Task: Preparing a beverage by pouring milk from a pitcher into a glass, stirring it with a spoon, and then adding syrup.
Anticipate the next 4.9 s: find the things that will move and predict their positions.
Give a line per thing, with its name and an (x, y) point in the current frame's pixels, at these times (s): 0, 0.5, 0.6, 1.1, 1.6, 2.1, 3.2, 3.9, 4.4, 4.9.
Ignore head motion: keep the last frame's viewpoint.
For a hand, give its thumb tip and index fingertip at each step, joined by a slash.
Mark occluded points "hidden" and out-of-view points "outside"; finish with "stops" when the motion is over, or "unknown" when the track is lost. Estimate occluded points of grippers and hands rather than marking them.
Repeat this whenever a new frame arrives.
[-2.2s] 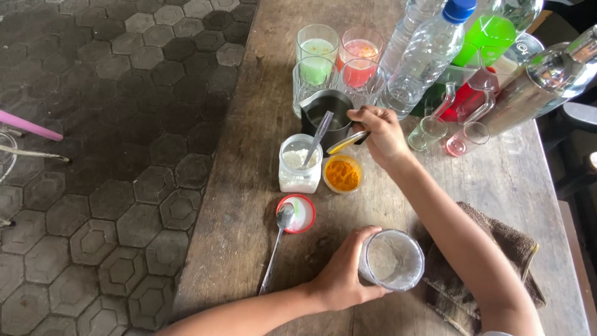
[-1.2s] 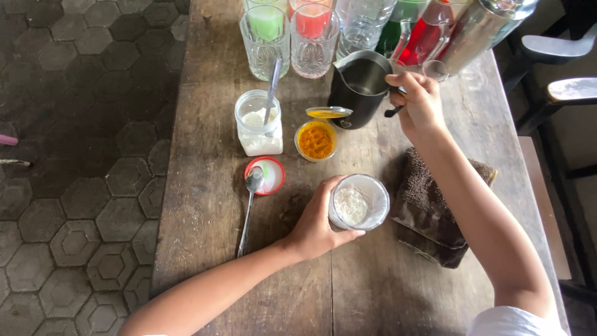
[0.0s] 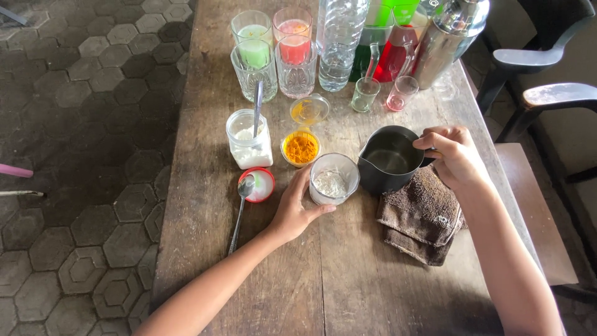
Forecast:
right hand: (416, 145)/(437, 156) (420, 146)/(440, 159) (421, 145)/(435, 160) (421, 150)/(436, 159) (418, 147)/(432, 155) (418, 145)/(421, 148) (416, 143)/(419, 145) (414, 146)/(422, 156) stops

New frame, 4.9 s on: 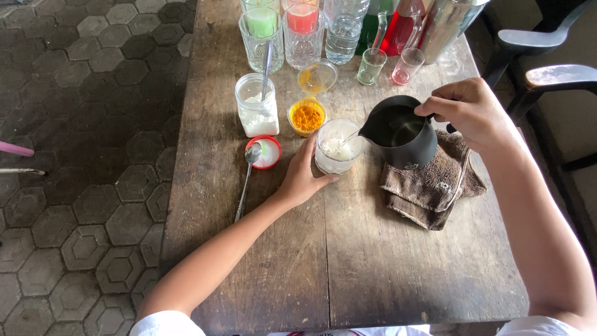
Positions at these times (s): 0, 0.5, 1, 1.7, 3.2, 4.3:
black metal pitcher: (399, 131) (398, 125) (399, 122) (400, 120) (405, 118) (406, 116)
left hand: (338, 177)/(318, 130) (336, 166)/(316, 130) stops
right hand: (419, 108)/(425, 119) (418, 101)/(420, 109) (416, 100)/(431, 114) (414, 100)/(434, 115) (416, 99)/(443, 113) (416, 97)/(453, 108)

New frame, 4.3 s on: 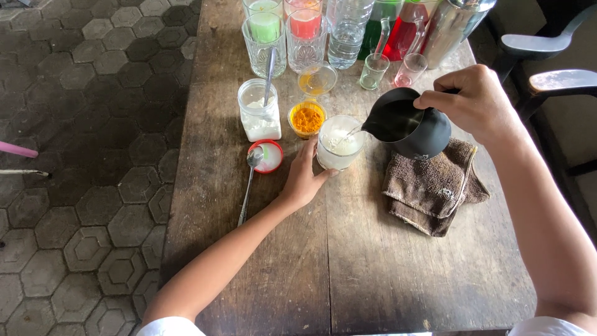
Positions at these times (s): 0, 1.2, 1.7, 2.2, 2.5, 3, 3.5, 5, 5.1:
right hand: (419, 103)/(456, 115) (417, 103)/(457, 113) (419, 101)/(452, 115) (418, 102)/(450, 117) (418, 102)/(450, 116) (417, 103)/(451, 117) (415, 102)/(453, 115) (416, 105)/(448, 119) (420, 106)/(429, 118)

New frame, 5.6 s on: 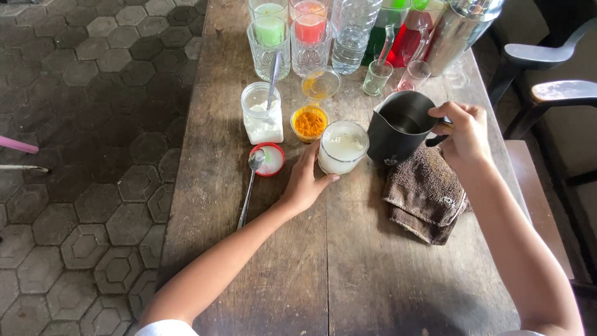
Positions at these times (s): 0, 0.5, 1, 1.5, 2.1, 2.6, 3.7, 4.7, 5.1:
black metal pitcher: (400, 128) (376, 106) (360, 88) (351, 75) (329, 76) (290, 71) (265, 68) stops
right hand: (437, 112)/(439, 119) (401, 99)/(407, 109) (384, 85)/(388, 96) (375, 71)/(378, 81) (353, 68)/(355, 74) (310, 64)/(336, 75) (297, 40)/(301, 51) (249, 204)/(249, 208) (236, 208)/(244, 209)

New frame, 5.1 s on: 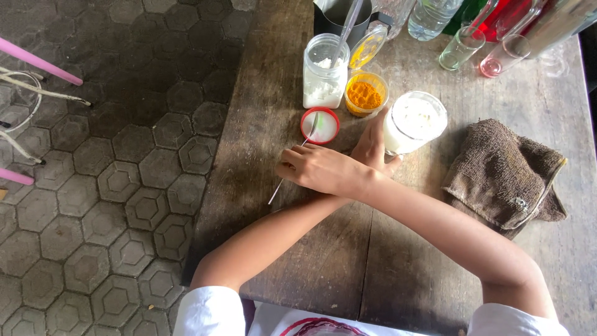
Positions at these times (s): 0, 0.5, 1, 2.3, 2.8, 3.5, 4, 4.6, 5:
clear glass with white mixture: (414, 122) (412, 124) (408, 128) (408, 136) stops
long metal stirring spoon: (295, 161) (488, 115) (477, 104) (445, 132) (446, 131) (448, 117) (448, 121) (450, 114) (451, 111)
left hand: (399, 156)/(385, 107) (406, 159)/(387, 107) (416, 159)/(395, 102) (399, 172)/(400, 110) stops
right hand: (285, 170)/(293, 172) (498, 118)/(469, 100) (492, 96)/(454, 91) (448, 124)/(443, 144) (443, 122)/(443, 139) (447, 111)/(446, 137) (447, 113)/(450, 141) (453, 104)/(455, 133) (452, 103)/(454, 131)

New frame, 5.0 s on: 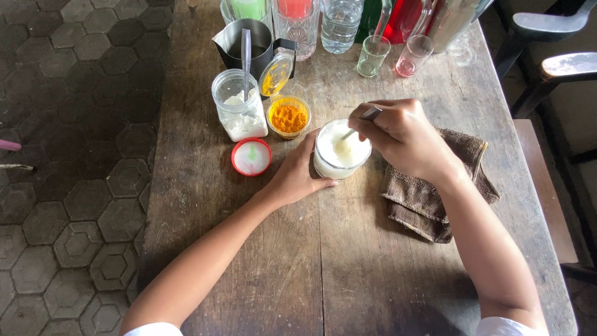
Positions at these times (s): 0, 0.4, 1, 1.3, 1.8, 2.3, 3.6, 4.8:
clear glass with white mixture: (340, 149) (340, 149) (339, 149) (340, 150) (345, 165) (346, 172) (347, 172) (347, 164)
long metal stirring spoon: (356, 126) (353, 130) (359, 141) (366, 134) (387, 173) (386, 186) (381, 176) (393, 141)
left hand: (338, 185)/(327, 127) (338, 185)/(327, 127) (338, 185)/(326, 127) (337, 187)/(326, 127) (341, 203)/(332, 141) (342, 210)/(333, 149) (342, 208)/(336, 150) (344, 202)/(334, 144)
right hand: (353, 119)/(363, 145) (350, 122)/(353, 144) (352, 133)/(357, 158) (361, 128)/(363, 152) (396, 167)/(389, 166) (400, 177)/(386, 188) (388, 173)/(378, 181) (413, 162)/(405, 141)

